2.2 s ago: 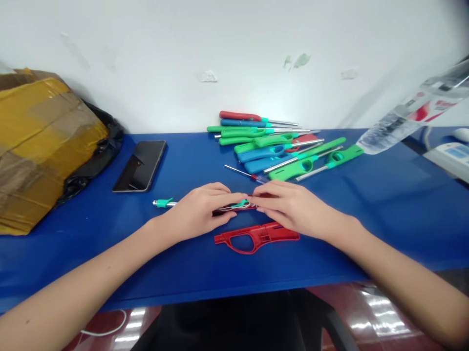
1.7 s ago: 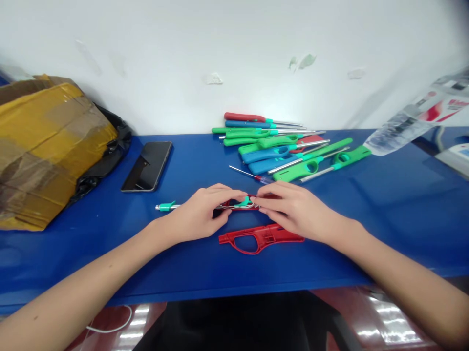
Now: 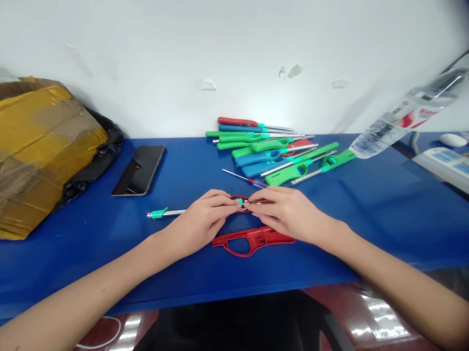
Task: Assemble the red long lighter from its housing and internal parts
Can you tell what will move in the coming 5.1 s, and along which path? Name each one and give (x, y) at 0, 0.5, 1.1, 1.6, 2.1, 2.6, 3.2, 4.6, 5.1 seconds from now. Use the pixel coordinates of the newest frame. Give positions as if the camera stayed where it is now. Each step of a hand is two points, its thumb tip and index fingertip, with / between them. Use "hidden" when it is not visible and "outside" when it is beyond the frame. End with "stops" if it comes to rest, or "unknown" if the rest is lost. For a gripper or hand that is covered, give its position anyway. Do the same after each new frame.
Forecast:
left hand: (227, 212)/(244, 210) (216, 206)/(233, 201) (215, 210)/(219, 210) (214, 212)/(217, 213) (212, 212)/(222, 213) (217, 215)/(227, 211) (211, 210)/(229, 210) (211, 211)/(236, 208) (209, 210)/(234, 207)

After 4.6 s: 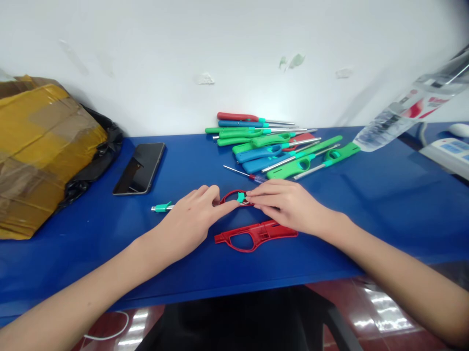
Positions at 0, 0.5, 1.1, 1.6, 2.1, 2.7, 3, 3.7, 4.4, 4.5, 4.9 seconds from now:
left hand: (212, 207)/(237, 205) (210, 207)/(235, 203) (219, 210)/(225, 210) (219, 209)/(224, 210) (221, 209)/(230, 199) (229, 209)/(230, 194) stops
right hand: (258, 203)/(246, 203) (257, 205)/(245, 203) (257, 205)/(244, 194) (257, 206)/(248, 199) (257, 205)/(246, 198) (257, 206)/(246, 193) (256, 205)/(248, 192) (259, 208)/(251, 205) (265, 206)/(249, 200) (265, 206)/(250, 200) (265, 204)/(253, 202)

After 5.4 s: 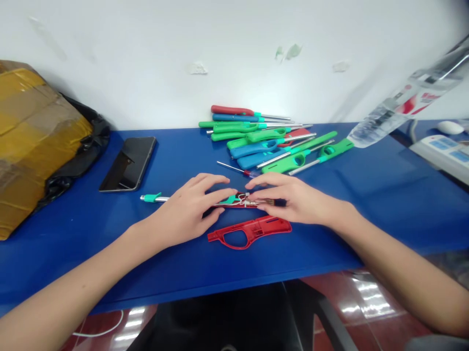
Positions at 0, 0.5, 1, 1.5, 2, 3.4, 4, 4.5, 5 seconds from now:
red lighter body with internal parts and metal nozzle: (230, 201) (229, 197) (229, 198) (223, 192) (222, 193) (220, 195) (218, 196) (215, 194) (218, 195)
left hand: (223, 207)/(237, 194) (239, 209)/(247, 202) (239, 207)/(247, 201) (231, 200)/(239, 196) (233, 201)/(239, 195) (232, 201)/(240, 192) (228, 199)/(234, 174) (223, 198)/(224, 190) (222, 202)/(221, 194)
right hand: (262, 206)/(248, 204) (261, 206)/(248, 199) (274, 207)/(265, 200) (263, 194)/(256, 196) (254, 195)/(245, 194) (255, 198)/(244, 195) (244, 196)/(236, 188) (244, 196)/(233, 192) (244, 194)/(229, 191)

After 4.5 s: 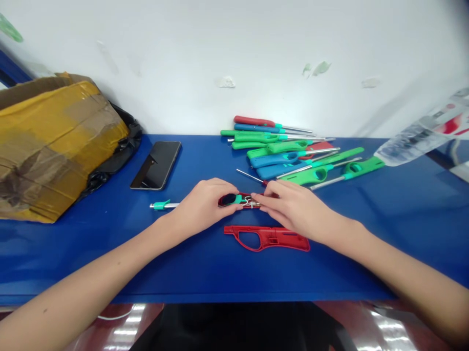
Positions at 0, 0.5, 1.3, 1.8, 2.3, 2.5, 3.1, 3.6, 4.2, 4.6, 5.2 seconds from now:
red lighter housing cover half: (266, 236) (266, 236) (266, 236) (266, 236) (266, 236) (266, 236) (266, 236) (266, 236) (266, 236) (266, 236) (275, 242)
left hand: (242, 205)/(243, 197) (241, 209)/(239, 201) (242, 209)/(240, 200) (242, 212)/(241, 202) (240, 206)/(241, 199) (240, 206)/(242, 198) (240, 214)/(241, 209) (238, 213)/(240, 206) (239, 210)/(245, 201) stops
right hand: (264, 205)/(252, 200) (263, 204)/(248, 199) (263, 205)/(249, 201) (264, 205)/(249, 201) (264, 204)/(247, 201) (264, 205)/(247, 202) (264, 204)/(249, 199) (262, 204)/(252, 199) (262, 203)/(247, 200) (260, 205)/(247, 200) (299, 244)/(276, 230)

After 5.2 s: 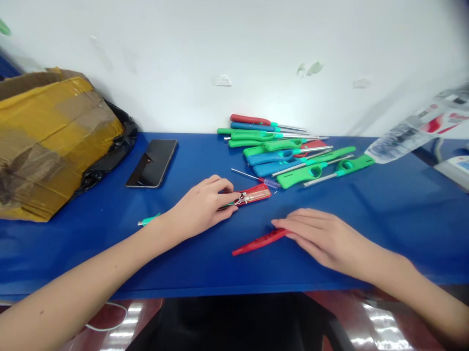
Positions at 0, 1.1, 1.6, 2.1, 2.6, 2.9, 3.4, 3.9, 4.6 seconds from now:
red lighter housing cover half: (271, 237) (242, 182) (244, 189) (245, 187) (245, 185) (242, 190) (241, 194) stops
left hand: (236, 206)/(241, 200) (232, 204)/(242, 197) (232, 205)/(238, 195) (227, 200)/(237, 195) (225, 202)/(230, 189) (213, 211)/(219, 176) (219, 204)/(225, 193) (218, 202)/(223, 197) (218, 201)/(222, 196)
right hand: (293, 238)/(272, 225) (250, 193)/(240, 175) (253, 202)/(240, 185) (254, 199)/(241, 182) (254, 197)/(243, 181) (252, 199)/(242, 185) (250, 202)/(237, 188) (252, 202)/(239, 191) (252, 203)/(239, 193)

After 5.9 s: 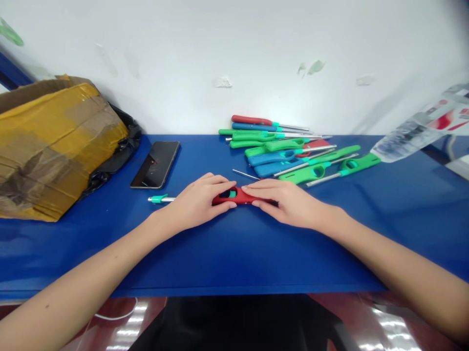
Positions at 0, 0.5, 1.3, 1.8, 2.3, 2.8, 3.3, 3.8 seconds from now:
red lighter body with internal parts and metal nozzle: (232, 196) (231, 198) (232, 206) (232, 206) (234, 204) (230, 203) (226, 203) (229, 208)
red lighter housing cover half: (243, 197) (243, 199) (247, 198) (246, 198) (248, 208) (245, 210) (242, 206) (242, 202)
left hand: (234, 204)/(238, 184) (240, 208)/(239, 192) (236, 206)/(239, 197) (244, 210)/(246, 204) (248, 220)/(248, 216) (243, 219)/(236, 220) (244, 220)/(237, 222) (242, 216)/(236, 218)
right hand: (255, 202)/(239, 194) (254, 203)/(241, 196) (255, 203)/(246, 196) (251, 208)/(245, 195) (251, 218)/(249, 201) (255, 217)/(248, 205) (251, 212)/(240, 196) (250, 211)/(245, 197)

